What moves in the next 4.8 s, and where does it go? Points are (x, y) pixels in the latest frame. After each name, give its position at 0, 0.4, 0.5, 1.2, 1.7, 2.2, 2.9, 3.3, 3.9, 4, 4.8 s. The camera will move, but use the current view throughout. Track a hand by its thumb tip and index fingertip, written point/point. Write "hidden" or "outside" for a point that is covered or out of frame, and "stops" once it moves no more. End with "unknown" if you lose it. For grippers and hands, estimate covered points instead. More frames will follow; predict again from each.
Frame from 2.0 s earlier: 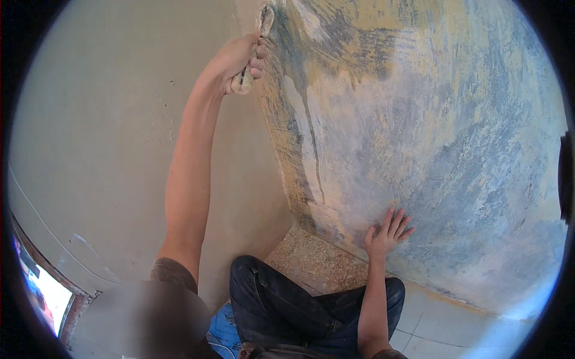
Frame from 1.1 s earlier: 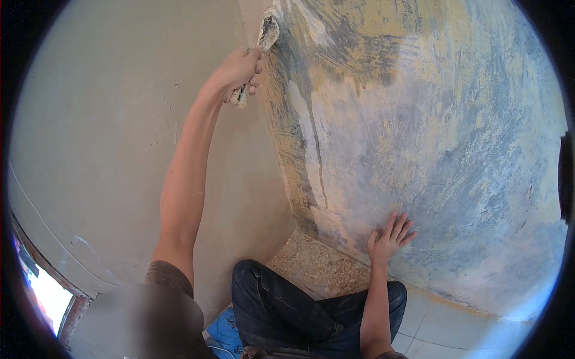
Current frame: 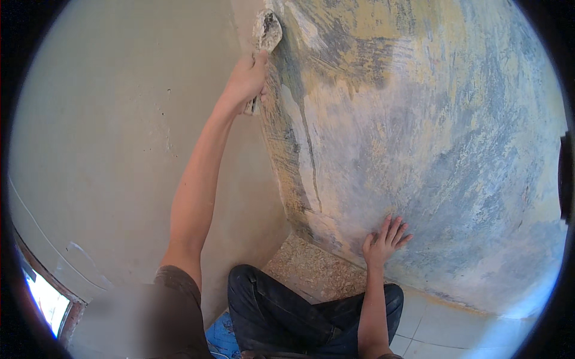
plaster-crusted trowel: (261, 59) (258, 49) (246, 34) (261, 49) (262, 42) (266, 43) (270, 38) (267, 39) (272, 32) (268, 35) (264, 43)
left hand: (268, 52)/(268, 64) (261, 36)/(264, 51) (253, 25)/(256, 41) (264, 40)/(267, 55) (264, 31)/(271, 48) (267, 34)/(276, 49) (274, 27)/(278, 34) (270, 28)/(274, 36) (273, 21)/(278, 30) (270, 23)/(274, 32) (265, 32)/(269, 49)

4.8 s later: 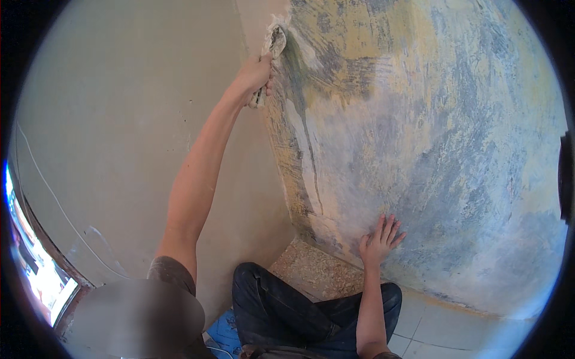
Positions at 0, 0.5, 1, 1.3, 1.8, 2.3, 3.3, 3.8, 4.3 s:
plaster-crusted trowel: (269, 63) (260, 53) (263, 54) (265, 68) (259, 61) (256, 52) (262, 48) (252, 23) (267, 52)
left hand: (269, 53)/(273, 68) (265, 45)/(261, 57) (268, 45)/(266, 60) (267, 58)/(266, 70) (262, 52)/(260, 62) (260, 45)/(260, 56) (264, 39)/(261, 61) (256, 19)/(256, 35) (267, 42)/(266, 59)

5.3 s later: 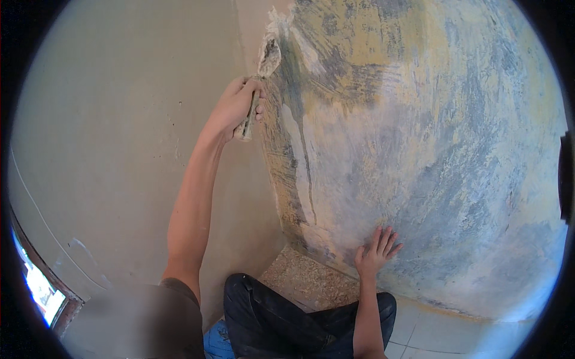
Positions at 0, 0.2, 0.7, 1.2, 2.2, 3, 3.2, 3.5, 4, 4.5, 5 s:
plaster-crusted trowel: (258, 84) (259, 78) (262, 65) (262, 48) (267, 68) (271, 56) (274, 65) (253, 40) (274, 74) (269, 68) (272, 73)
left hand: (259, 79)/(264, 85) (257, 78)/(260, 84) (266, 61)/(262, 75) (260, 38)/(258, 55) (266, 63)/(261, 79) (273, 51)/(278, 71) (273, 52)/(279, 73) (256, 32)/(262, 53) (277, 67)/(275, 86) (267, 58)/(272, 80) (270, 63)/(276, 84)

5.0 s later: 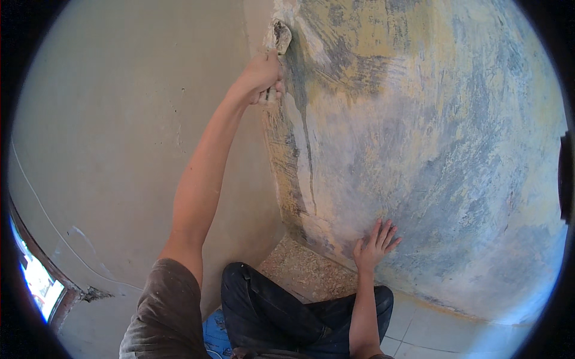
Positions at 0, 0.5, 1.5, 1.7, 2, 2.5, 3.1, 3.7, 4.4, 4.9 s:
plaster-crusted trowel: (277, 60) (279, 60) (316, 202) (315, 196) (332, 121) (302, 72) (294, 64) (271, 49) (265, 39) (265, 41)
left hand: (275, 51)/(280, 71) (278, 56)/(283, 74) (303, 209)/(316, 211) (300, 211)/(314, 203) (306, 212)/(310, 192) (335, 230)/(330, 205) stops
right hand: (367, 238)/(380, 220) (368, 237)/(382, 217) (314, 244)/(326, 223) (312, 233)/(325, 216) (345, 158)/(357, 145) (315, 97)/(327, 79) (305, 85)/(315, 69) (278, 61)/(296, 62) (275, 48)/(295, 58) (271, 46)/(293, 55)

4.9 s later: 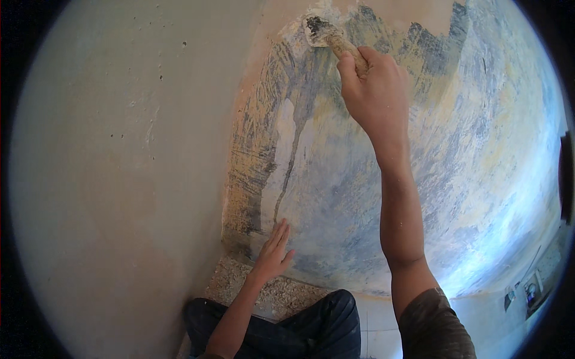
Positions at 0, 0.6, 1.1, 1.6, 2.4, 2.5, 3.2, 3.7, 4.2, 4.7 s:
plaster-crusted trowel: (338, 43) (335, 46) (338, 51) (336, 54) (327, 54) (326, 50) (321, 51) (320, 51) (315, 45) (319, 39)
right hand: (347, 54)/(359, 76) (340, 62)/(352, 76) (343, 64)/(354, 82) (346, 72)/(357, 83) (336, 65)/(350, 81) (335, 65)/(348, 80) (325, 68)/(340, 68) (327, 65)/(341, 79) (322, 60)/(338, 74) (329, 53)/(345, 69)

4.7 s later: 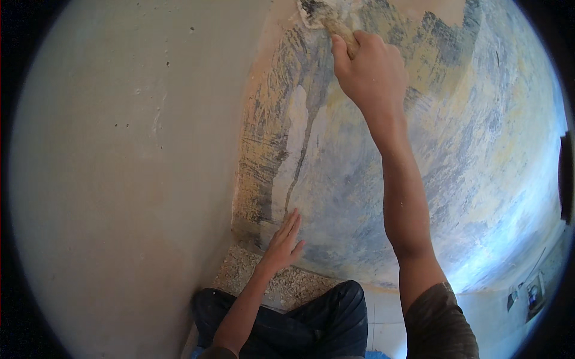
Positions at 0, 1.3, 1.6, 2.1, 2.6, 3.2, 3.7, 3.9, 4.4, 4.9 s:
plaster-crusted trowel: (332, 25) (335, 38) (339, 30) (337, 22) (326, 14) (321, 11) (325, 4) (332, 4) (351, 8) outside
left hand: (304, 240)/(300, 214) (306, 244)/(303, 219) (306, 245)/(304, 219) (306, 244)/(303, 218) (306, 243)/(303, 217) (308, 245)/(305, 220) (308, 246)/(305, 220) stops
right hand: (343, 40)/(359, 56) (344, 54)/(358, 61) (343, 45)/(357, 51) (344, 34)/(362, 42) (335, 26)/(354, 36) (327, 20)/(347, 27) (337, 13)/(355, 19) (348, 11)/(360, 15) (362, 16)/(373, 8) (351, 7)/(361, 0)

